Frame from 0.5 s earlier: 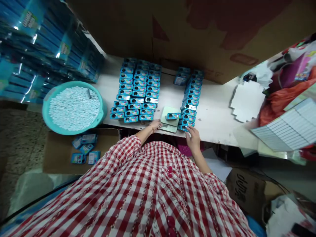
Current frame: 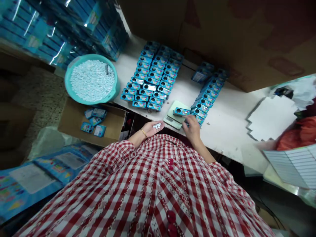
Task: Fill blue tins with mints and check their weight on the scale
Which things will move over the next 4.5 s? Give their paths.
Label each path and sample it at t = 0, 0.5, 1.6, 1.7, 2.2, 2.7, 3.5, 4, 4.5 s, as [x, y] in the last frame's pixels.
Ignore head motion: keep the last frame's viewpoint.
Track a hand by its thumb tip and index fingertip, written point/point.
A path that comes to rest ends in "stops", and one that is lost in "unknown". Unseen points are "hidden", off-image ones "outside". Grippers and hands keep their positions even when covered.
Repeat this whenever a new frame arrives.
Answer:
handful of white mints: [157, 126] [165, 137] [157, 124] [158, 123] [164, 122] [167, 124] [165, 124] [162, 131] [161, 131]
left hand: [159, 123]/[162, 121] [169, 131]/[174, 131] [158, 119]/[161, 119] [159, 119]/[162, 118] [165, 118]/[168, 117] [169, 118]/[173, 117] [166, 119]/[170, 118] [165, 126]/[169, 127] [164, 126]/[168, 126]
right hand: [181, 122]/[180, 116] [169, 138]/[167, 135] [185, 116]/[186, 110] [185, 115]/[185, 111] [178, 114]/[176, 110] [171, 123]/[168, 121] [172, 122]/[169, 119] [168, 131]/[166, 130] [180, 111]/[178, 110]

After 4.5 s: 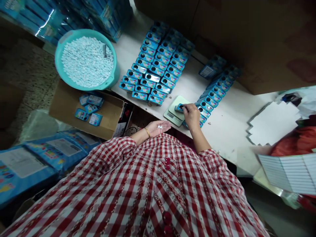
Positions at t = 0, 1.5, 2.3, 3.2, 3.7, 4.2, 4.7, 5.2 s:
handful of white mints: [160, 126] hidden hidden [132, 101] [153, 112] [157, 114] [161, 116] [160, 118]
left hand: [164, 122]/[169, 122] [134, 90]/[137, 89] [94, 63]/[95, 63] [131, 90]/[130, 94] [154, 109]/[156, 110] unknown
right hand: [184, 108]/[181, 106] [191, 110]/[188, 108] [182, 128]/[185, 125] [140, 118]/[137, 114] [150, 119]/[149, 118] [167, 115]/[164, 115] [183, 106]/[180, 105] [186, 104]/[182, 103]

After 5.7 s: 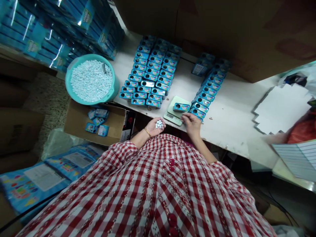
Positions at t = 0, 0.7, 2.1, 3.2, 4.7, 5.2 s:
handful of white mints: [159, 124] [159, 125] [168, 107] [161, 127] stops
left hand: [161, 118]/[161, 120] [161, 119]/[163, 120] [168, 100]/[173, 98] [163, 122]/[164, 122] [163, 122]/[168, 123] [166, 123]/[169, 126]
right hand: [182, 116]/[181, 115] [185, 113]/[186, 104] [177, 111]/[171, 103] [163, 130]/[160, 127] [169, 127]/[165, 125] [165, 132]/[162, 130]

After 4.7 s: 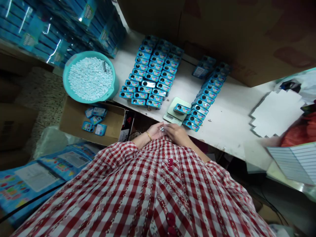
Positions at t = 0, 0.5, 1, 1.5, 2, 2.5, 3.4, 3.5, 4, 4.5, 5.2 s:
blue mint tin: [182, 109] [182, 109] [182, 109] [182, 109] [183, 110] [181, 109] [181, 109] [182, 109] [182, 109] [190, 87] [187, 64]
handful of white mints: [162, 129] [162, 127] [163, 125] [163, 123] hidden hidden [154, 121] [155, 122] [155, 122] [153, 121] [146, 124]
left hand: [164, 123]/[169, 124] [166, 124]/[170, 127] [167, 122]/[169, 124] [164, 120]/[168, 119] [161, 123]/[162, 118] [156, 120]/[158, 116] [155, 119]/[157, 116] [155, 119]/[157, 117] [155, 119]/[158, 117] [152, 119]/[154, 117] [147, 122]/[148, 118]
right hand: [169, 128]/[165, 126] [165, 133]/[162, 131] [167, 129]/[164, 129] [189, 113]/[186, 111] [188, 114]/[190, 105] [182, 112]/[184, 102] [183, 114]/[185, 105] [184, 114]/[185, 105] [185, 114]/[186, 107] [191, 90]/[194, 85] [201, 70]/[199, 68]

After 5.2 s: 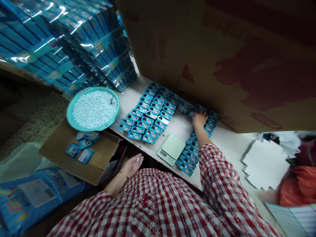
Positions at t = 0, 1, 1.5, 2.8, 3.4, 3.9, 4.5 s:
blue mint tin: [195, 114] [175, 144] [175, 145] [173, 151] [179, 150] [180, 148] [174, 147]
handful of white mints: [138, 159] [147, 157] [144, 159] [165, 147] [169, 146] [167, 145] [149, 162]
left hand: [138, 157]/[141, 153] [147, 155]/[150, 152] [143, 155]/[147, 153] [169, 141]/[172, 141] [171, 140]/[172, 140] [168, 140]/[170, 139] [151, 157]/[154, 157]
right hand: [195, 114]/[193, 112] [184, 152]/[185, 143] [179, 149]/[180, 141] [170, 157]/[164, 150] [178, 155]/[173, 146] [183, 153]/[182, 145] [172, 158]/[171, 148]

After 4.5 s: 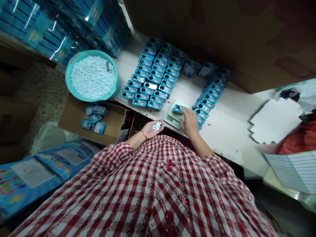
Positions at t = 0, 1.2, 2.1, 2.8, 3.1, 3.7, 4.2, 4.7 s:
blue mint tin: [180, 110] [181, 109] [179, 109] [181, 109] [189, 90] [187, 72] stops
blue mint tin: [207, 70] [207, 70] [207, 70] [207, 70] [207, 70] [207, 68] [186, 100] [180, 110]
handful of white mints: [157, 126] [159, 132] [130, 96] [162, 112] [154, 115] [145, 121] [158, 120] [154, 120]
left hand: [158, 121]/[161, 120] [162, 126]/[164, 127] [123, 91]/[129, 88] [160, 107]/[164, 107] [153, 110]/[156, 109] [145, 117]/[146, 115] [157, 115]/[159, 114] [153, 116]/[156, 115]
right hand: [179, 120]/[178, 111] [164, 132]/[161, 129] [181, 111]/[181, 105] [181, 113]/[182, 107] [190, 92]/[191, 87] [209, 70]/[209, 63] [192, 102]/[191, 94] [199, 113]/[200, 107]

